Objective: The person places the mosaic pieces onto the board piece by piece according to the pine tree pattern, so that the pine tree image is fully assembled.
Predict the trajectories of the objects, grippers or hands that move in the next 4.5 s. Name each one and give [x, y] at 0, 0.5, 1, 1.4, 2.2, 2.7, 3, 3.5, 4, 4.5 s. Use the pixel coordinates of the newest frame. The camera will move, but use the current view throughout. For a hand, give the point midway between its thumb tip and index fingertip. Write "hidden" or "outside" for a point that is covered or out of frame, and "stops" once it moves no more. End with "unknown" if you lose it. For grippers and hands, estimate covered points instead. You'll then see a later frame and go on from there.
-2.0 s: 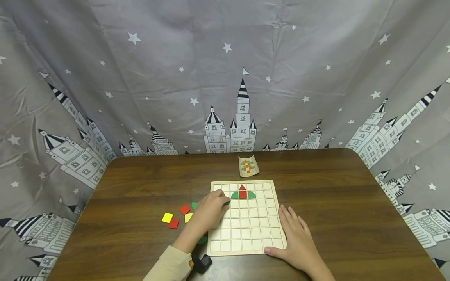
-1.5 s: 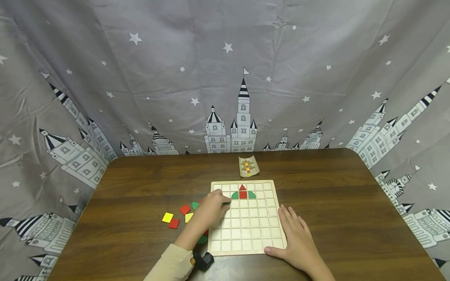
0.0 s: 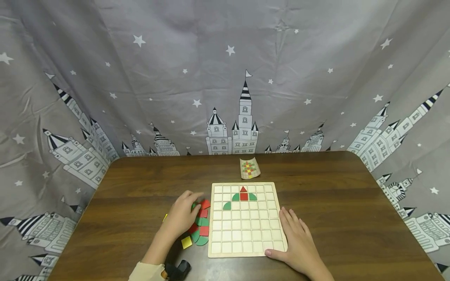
left hand: [196, 200] [187, 206] [186, 206] [187, 207] [192, 204] [202, 202] stops

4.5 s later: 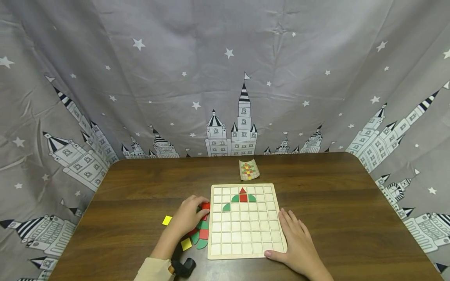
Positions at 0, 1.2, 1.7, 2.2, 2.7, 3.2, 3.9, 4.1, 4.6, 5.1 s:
red square tile: [206, 206] [231, 207] stops
left hand: [201, 207] [227, 208] [229, 208] [230, 208] [231, 208] [229, 207] [212, 208] [193, 207] [160, 217] [162, 219]

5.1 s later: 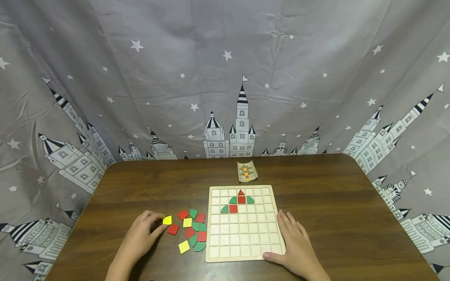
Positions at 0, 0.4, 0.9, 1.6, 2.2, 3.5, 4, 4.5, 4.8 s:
yellow square tile: [167, 220] [168, 220] [173, 210] [196, 200] [234, 209] [243, 208] stops
left hand: [159, 221] [161, 220] [167, 210] [190, 201] [228, 210] [236, 209] stops

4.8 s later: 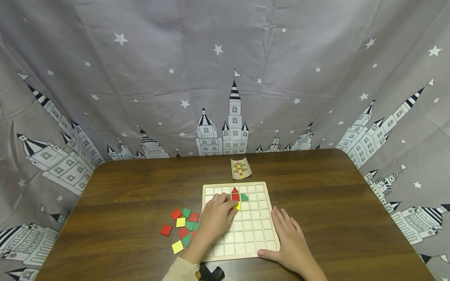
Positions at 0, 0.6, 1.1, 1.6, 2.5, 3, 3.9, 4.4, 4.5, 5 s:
red square tile: [166, 230] [166, 230] [166, 230] [166, 229] [164, 230] [165, 229] [183, 225] [230, 213] [234, 211] [245, 209]
left hand: [229, 205] [178, 207] [157, 224] [164, 229] [159, 229] [160, 228] [175, 226] [221, 213] [225, 212] [234, 211]

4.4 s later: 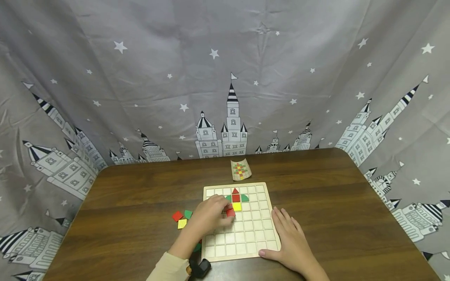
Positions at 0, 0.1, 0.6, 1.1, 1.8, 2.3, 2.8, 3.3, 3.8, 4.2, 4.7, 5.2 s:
red square tile: [231, 213] [234, 212] [245, 209] stops
left hand: [221, 214] [226, 213] [234, 211] [239, 208] [240, 208] [239, 206] [221, 202] [181, 212] [181, 215] [180, 215] [181, 207] [182, 206]

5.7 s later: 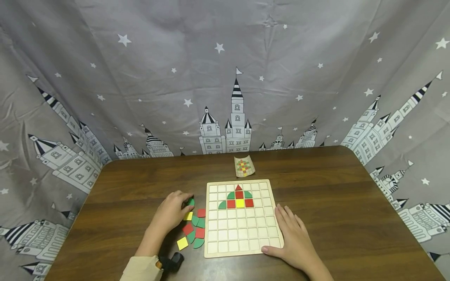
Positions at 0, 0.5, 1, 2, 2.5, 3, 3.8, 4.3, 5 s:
green quarter-circle tile: [191, 202] [192, 202] [195, 201] [259, 206] [258, 205] [259, 204] [259, 204] [259, 204] hidden
left hand: [186, 201] [188, 201] [190, 201] [251, 207] [251, 206] stops

